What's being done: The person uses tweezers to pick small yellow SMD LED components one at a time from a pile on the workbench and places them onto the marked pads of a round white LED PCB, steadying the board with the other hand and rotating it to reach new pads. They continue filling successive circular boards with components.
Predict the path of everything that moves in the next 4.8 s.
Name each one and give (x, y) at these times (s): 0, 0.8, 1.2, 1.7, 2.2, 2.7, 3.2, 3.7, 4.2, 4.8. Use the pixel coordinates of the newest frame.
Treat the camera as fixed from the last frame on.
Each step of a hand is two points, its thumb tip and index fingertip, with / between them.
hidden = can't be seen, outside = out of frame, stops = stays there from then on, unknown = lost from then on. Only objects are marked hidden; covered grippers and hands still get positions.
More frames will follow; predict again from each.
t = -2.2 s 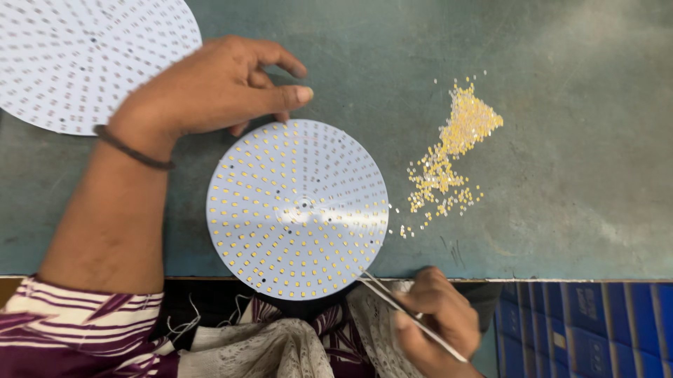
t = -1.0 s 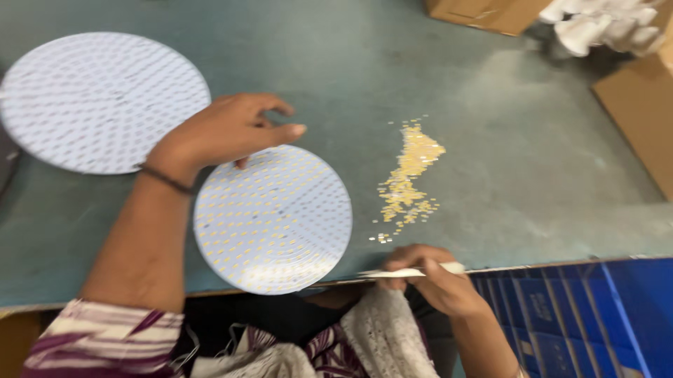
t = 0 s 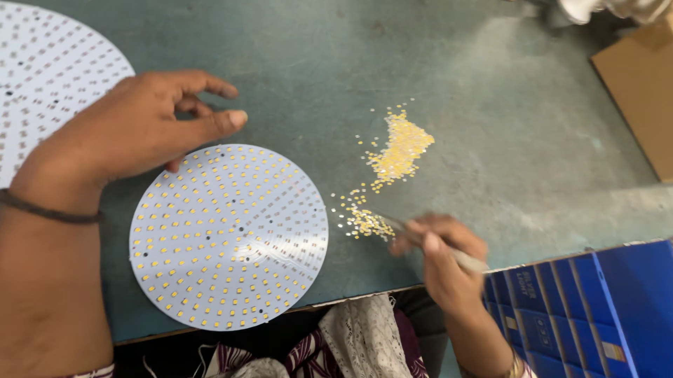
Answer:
metal tweezers: (431, 244) (404, 252) (401, 249) (398, 258) (321, 298) (318, 300) (382, 243) (380, 240) (340, 293) (367, 281)
left hand: (238, 127)/(226, 102) (268, 136)/(244, 117) (272, 137)/(246, 117) (270, 135)/(256, 113) (272, 133)/(254, 109) (260, 136)/(242, 110) (259, 144)/(238, 122) (261, 143)/(238, 121) (263, 137)/(244, 108) (261, 140)/(246, 111)
right hand: (427, 237)/(408, 226) (382, 241)/(388, 234) (381, 246)/(387, 234) (375, 250)/(382, 244) (301, 287)/(315, 281) (300, 286)/(313, 282) (365, 231)/(376, 226) (360, 228)/(370, 221) (321, 280)/(331, 274) (337, 262)/(343, 254)

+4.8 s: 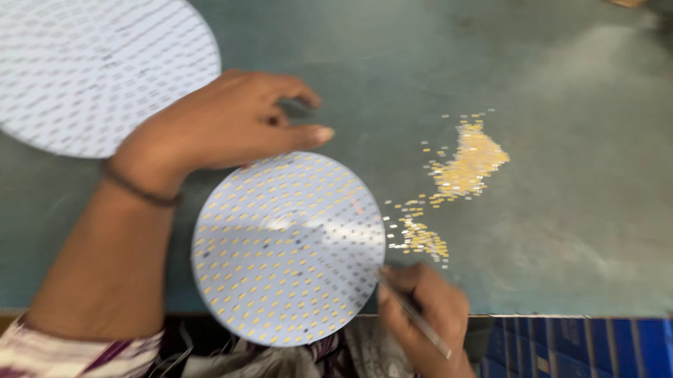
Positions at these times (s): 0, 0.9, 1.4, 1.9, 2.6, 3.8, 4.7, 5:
metal tweezers: (414, 315) (424, 268) (391, 313) (372, 313) (440, 270) (395, 296) (459, 261) (457, 261)
left hand: (324, 140)/(310, 102) (328, 139)/(313, 101) (332, 148)/(316, 114) (333, 147)/(315, 114) (332, 153)/(310, 124) (344, 158)/(331, 120) (344, 165)/(322, 134) (343, 165)/(325, 132)
right hand: (382, 285)/(391, 278) (404, 252)/(415, 247) (366, 296)/(379, 291) (348, 302)/(362, 296) (418, 257)/(432, 248) (372, 294)/(380, 279) (439, 243)/(448, 238) (436, 246)/(443, 239)

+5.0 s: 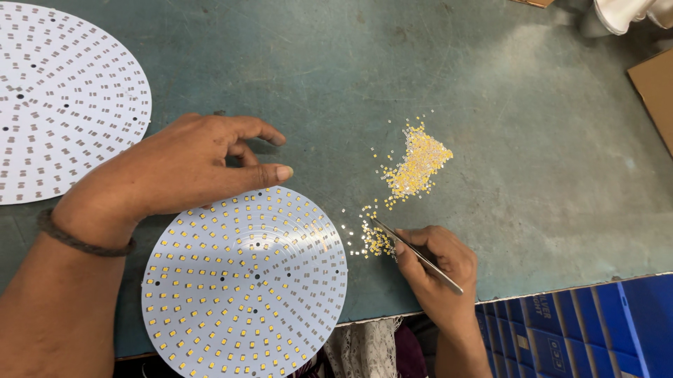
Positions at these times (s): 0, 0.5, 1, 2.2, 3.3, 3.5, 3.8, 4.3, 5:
metal tweezers: (419, 255) (372, 278) (351, 287) (363, 286) (369, 305) (417, 272) (415, 264) (413, 266) (419, 262)
left hand: (292, 177)/(274, 146) (292, 171)/(276, 137) (296, 168)/(280, 134) (296, 173)/(281, 136) (297, 170)/(281, 132) (295, 176)/(280, 138) (292, 182)/(272, 148) stops
right hand: (397, 243)/(403, 236) (348, 277)/(356, 266) (330, 293)/(332, 275) (338, 282)/(347, 270) (344, 304)/(352, 291) (391, 254)/(397, 246) (394, 254)/(399, 245) (393, 253)/(400, 245) (398, 248)/(405, 243)

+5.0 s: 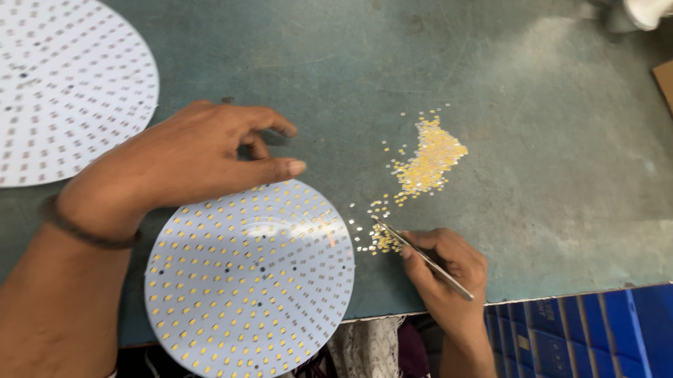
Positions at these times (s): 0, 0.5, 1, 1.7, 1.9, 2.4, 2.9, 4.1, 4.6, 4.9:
metal tweezers: (426, 260) (397, 287) (439, 246) (432, 246) (431, 249) (431, 253) (409, 292) (431, 255) (434, 256) (418, 295)
right hand: (404, 245)/(412, 239) (375, 288)/(380, 276) (417, 231)/(418, 223) (411, 232)/(415, 225) (411, 236)/(417, 230) (409, 241)/(414, 234) (383, 287)/(395, 280) (412, 244)/(415, 234) (412, 245)/(416, 236) (392, 296)/(401, 288)

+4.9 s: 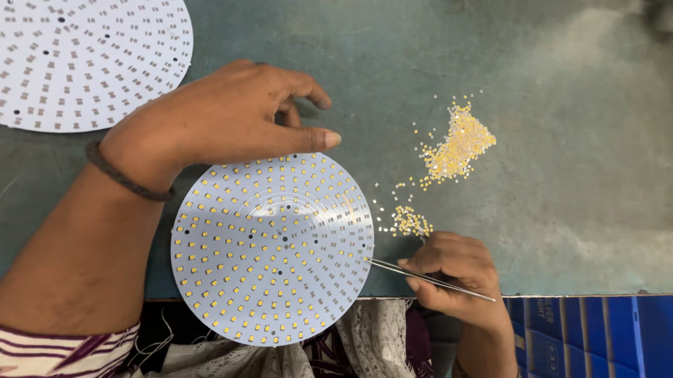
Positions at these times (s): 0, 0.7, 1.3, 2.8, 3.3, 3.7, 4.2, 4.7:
metal tweezers: (432, 279) (442, 279) (444, 282) (449, 272) (445, 270) (433, 271) (437, 266) (450, 291)
right hand: (406, 278)/(416, 272) (419, 271)/(429, 266) (420, 271)/(434, 268) (430, 263)/(433, 254) (424, 263)/(429, 251) (408, 272)/(421, 265) (418, 265)/(421, 256) (427, 276)/(439, 275)

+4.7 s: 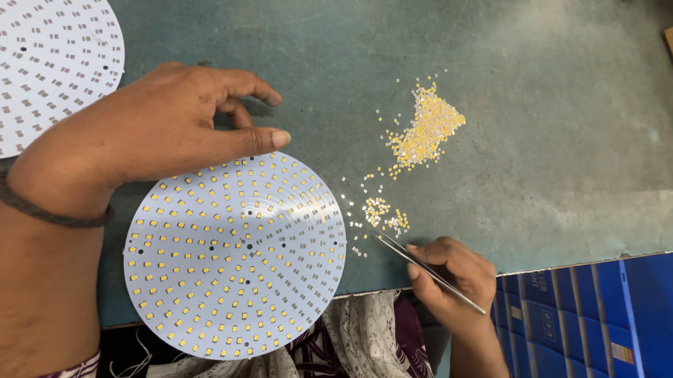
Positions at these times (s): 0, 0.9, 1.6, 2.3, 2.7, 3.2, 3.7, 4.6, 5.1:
metal tweezers: (432, 274) (422, 272) (428, 270) (413, 251) (444, 227) (439, 227) (437, 228) (400, 252) (441, 226)
left hand: (284, 147)/(265, 105) (285, 147)/(266, 105) (289, 146)/(269, 103) (289, 143)/(271, 102) (283, 148)/(266, 110) (284, 146)/(265, 110) (286, 147)/(268, 109) (298, 147)/(278, 107) (295, 152)/(276, 112)
right hand: (408, 261)/(420, 259) (399, 263)/(409, 253) (406, 260)/(414, 258) (393, 255)/(398, 243) (426, 220)/(429, 215) (418, 222)/(422, 212) (416, 222)/(419, 212) (382, 256)/(383, 243) (420, 219)/(421, 213)

